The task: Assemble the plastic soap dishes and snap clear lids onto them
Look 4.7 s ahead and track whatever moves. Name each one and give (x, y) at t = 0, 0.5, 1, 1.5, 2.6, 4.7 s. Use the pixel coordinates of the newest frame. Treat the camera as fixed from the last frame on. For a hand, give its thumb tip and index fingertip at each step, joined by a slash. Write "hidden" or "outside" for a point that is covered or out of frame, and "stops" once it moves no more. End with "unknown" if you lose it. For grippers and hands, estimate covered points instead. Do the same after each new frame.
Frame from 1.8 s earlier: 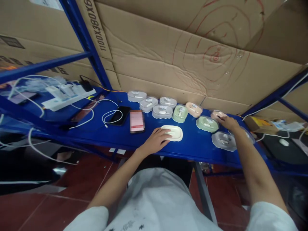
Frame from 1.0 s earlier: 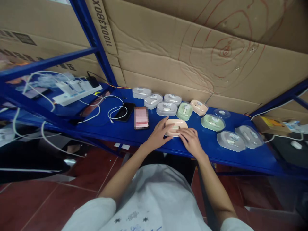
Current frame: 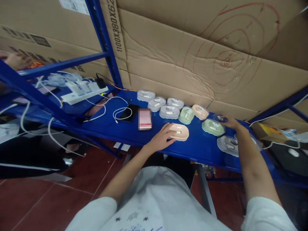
peach soap dish insert: (179, 132) (180, 133) (178, 135) (177, 134) (190, 131) (190, 131)
clear plastic lid: (220, 118) (204, 123) (179, 134) (178, 133) (191, 129) (191, 129)
gray soap dish insert: (255, 143) (255, 143) (255, 143) (255, 143) (249, 142) (217, 118)
clear plastic lid: (255, 142) (255, 142) (255, 142) (255, 142) (250, 140) (231, 121)
gray soap dish insert: (229, 146) (229, 146) (229, 146) (229, 146) (227, 143) (214, 135)
clear plastic lid: (229, 144) (229, 144) (229, 144) (229, 144) (228, 141) (214, 134)
left hand: (175, 140)/(178, 134) (175, 141)/(174, 125) (175, 145)/(175, 122) (176, 142)/(177, 126) (160, 127)/(160, 115) (189, 113)/(193, 114)
right hand: (218, 116)/(220, 113) (204, 131)/(205, 120) (184, 141)/(181, 131) (179, 144)/(179, 132) (237, 147)/(242, 142) (235, 121)/(237, 121)

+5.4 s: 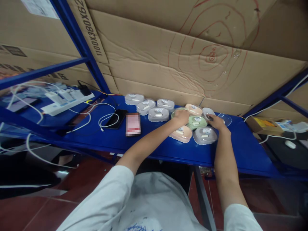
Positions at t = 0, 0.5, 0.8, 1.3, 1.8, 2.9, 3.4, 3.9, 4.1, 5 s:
clear plastic lid: (181, 132) (181, 132) (181, 132) (181, 132) (181, 132) (181, 132) (180, 132) (179, 130) (179, 129) (176, 121)
gray soap dish insert: (209, 114) (212, 105) (195, 106) (186, 106) (184, 99) stops
gray soap dish insert: (205, 135) (205, 135) (205, 135) (205, 135) (205, 135) (205, 132) (206, 118) (208, 116) (212, 115) (212, 124)
green soap dish insert: (178, 114) (184, 113) (182, 114) (182, 115) (178, 104) (179, 116) (177, 113) stops
left hand: (191, 119)/(189, 115) (181, 114)/(183, 113) (180, 118)/(181, 117) (178, 116)/(182, 112) (176, 110)/(182, 106) (184, 118)/(185, 120) (185, 141)/(189, 135) (181, 146)/(183, 143) (181, 148)/(184, 142) (178, 144)/(185, 141)
right hand: (205, 119)/(206, 116) (211, 108)/(212, 106) (200, 110)/(197, 108) (196, 110)/(197, 105) (204, 109)/(201, 108) (205, 139)/(206, 132) (201, 124)/(201, 115) (197, 122)/(196, 117) (199, 118)/(198, 114) (196, 127)/(195, 123)

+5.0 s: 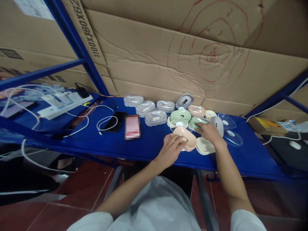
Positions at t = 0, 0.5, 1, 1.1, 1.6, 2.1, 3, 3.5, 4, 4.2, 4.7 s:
peach soap dish insert: (184, 139) (184, 139) (185, 139) (185, 138) (184, 139) (180, 133) (194, 125) (187, 134) stops
cream soap dish base: (167, 141) (167, 141) (167, 141) (167, 141) (167, 141) (171, 138) (175, 140) (179, 142) stops
gray soap dish insert: (218, 125) (218, 125) (218, 125) (218, 125) (218, 125) (218, 125) (228, 134) stops
clear plastic lid: (233, 137) (233, 137) (233, 137) (233, 137) (233, 137) (233, 137) (233, 137) (242, 142) (208, 122) (189, 112) hidden
gray soap dish insert: (155, 117) (155, 117) (155, 117) (155, 117) (155, 117) (155, 117) (155, 117) (156, 118) (162, 108) (162, 108) (165, 109)
left hand: (179, 147)/(186, 143) (179, 147)/(187, 143) (180, 147)/(186, 144) (180, 147)/(186, 144) (180, 147)/(186, 144) (178, 145)/(174, 131) (198, 134)/(194, 119) (159, 124)/(157, 111) (166, 116)/(160, 104) (165, 116)/(157, 104) (167, 117)/(156, 100)
right hand: (197, 129)/(197, 124) (204, 106)/(201, 105) (197, 114)/(196, 108) (199, 110)/(198, 107) (191, 116)/(192, 114) (185, 111)/(182, 104) (222, 143)/(228, 136) (241, 141)/(246, 138) unknown

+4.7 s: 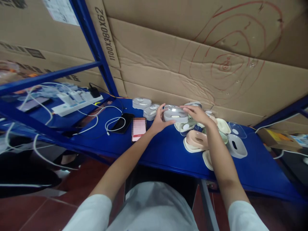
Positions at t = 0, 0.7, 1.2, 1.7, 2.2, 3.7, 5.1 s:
gray soap dish insert: (175, 114) (179, 115) (190, 114) (188, 123) (187, 134) stops
gray soap dish insert: (172, 110) (172, 110) (172, 109) (175, 112) (175, 106) (184, 109) hidden
gray soap dish insert: (151, 112) (151, 112) (151, 112) (151, 112) (151, 112) (157, 111) (179, 110)
left hand: (175, 122)/(165, 104) (186, 123)/(176, 106) (176, 115)/(176, 107) (176, 118)/(174, 109) (178, 112)/(170, 99) (162, 116)/(163, 103) (179, 120)/(177, 102)
right hand: (183, 109)/(179, 107) (186, 120)/(182, 117) (193, 113)/(192, 113) (184, 119)/(182, 117) (181, 111)/(179, 101) (183, 113)/(179, 112) (179, 116)/(174, 113)

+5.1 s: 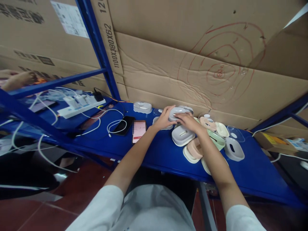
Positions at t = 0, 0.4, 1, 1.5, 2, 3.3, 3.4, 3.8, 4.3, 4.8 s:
peach soap dish insert: (195, 149) (195, 149) (195, 149) (195, 149) (195, 149) (195, 149) (195, 149) (195, 149) (202, 148) (195, 151)
gray soap dish insert: (177, 114) (182, 111) (172, 122) (158, 131) (158, 131) (158, 131) (158, 131) (159, 130) (164, 137) (164, 155)
gray soap dish insert: (142, 108) (142, 108) (146, 111) (172, 112) (173, 113) (190, 111) (192, 116) stops
clear plastic lid: (142, 107) (142, 107) (146, 109) (172, 109) (166, 112) stops
left hand: (177, 123)/(175, 106) (161, 113)/(162, 102) (148, 116)/(144, 105) (173, 118)/(172, 104) (175, 119)/(169, 100) (151, 111)/(149, 111) (151, 111)/(150, 111) (163, 130)/(162, 124) (159, 148)/(163, 144) (156, 166)/(165, 163)
right hand: (177, 119)/(173, 116) (186, 113)/(182, 111) (182, 116)/(178, 116) (176, 116)/(174, 106) (180, 114)/(176, 113) (196, 113)/(194, 111) (196, 113)/(194, 110) (206, 138)/(196, 131) (206, 163)/(205, 153) (195, 165)/(194, 158)

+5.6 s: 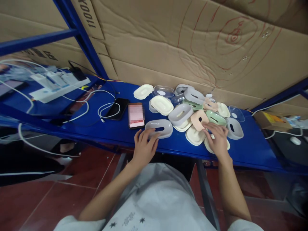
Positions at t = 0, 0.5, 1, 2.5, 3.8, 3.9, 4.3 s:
peach soap dish insert: (200, 120) (200, 133) (190, 142) (171, 139) stops
cream soap dish base: (194, 135) (192, 139) (179, 143) (172, 148) hidden hidden hidden
gray soap dish insert: (159, 129) (163, 121) stops
left hand: (156, 140)/(160, 136) (193, 155)/(192, 146) (173, 153)/(176, 148) (167, 151)/(169, 141) (165, 149)/(168, 140) (165, 149)/(166, 136) (166, 150)/(166, 134)
right hand: (204, 130)/(203, 127) (206, 145)/(205, 140) (190, 153)/(185, 152) (178, 151)/(176, 141) (210, 130)/(213, 121) (194, 144)/(197, 136) (175, 151)/(174, 141)

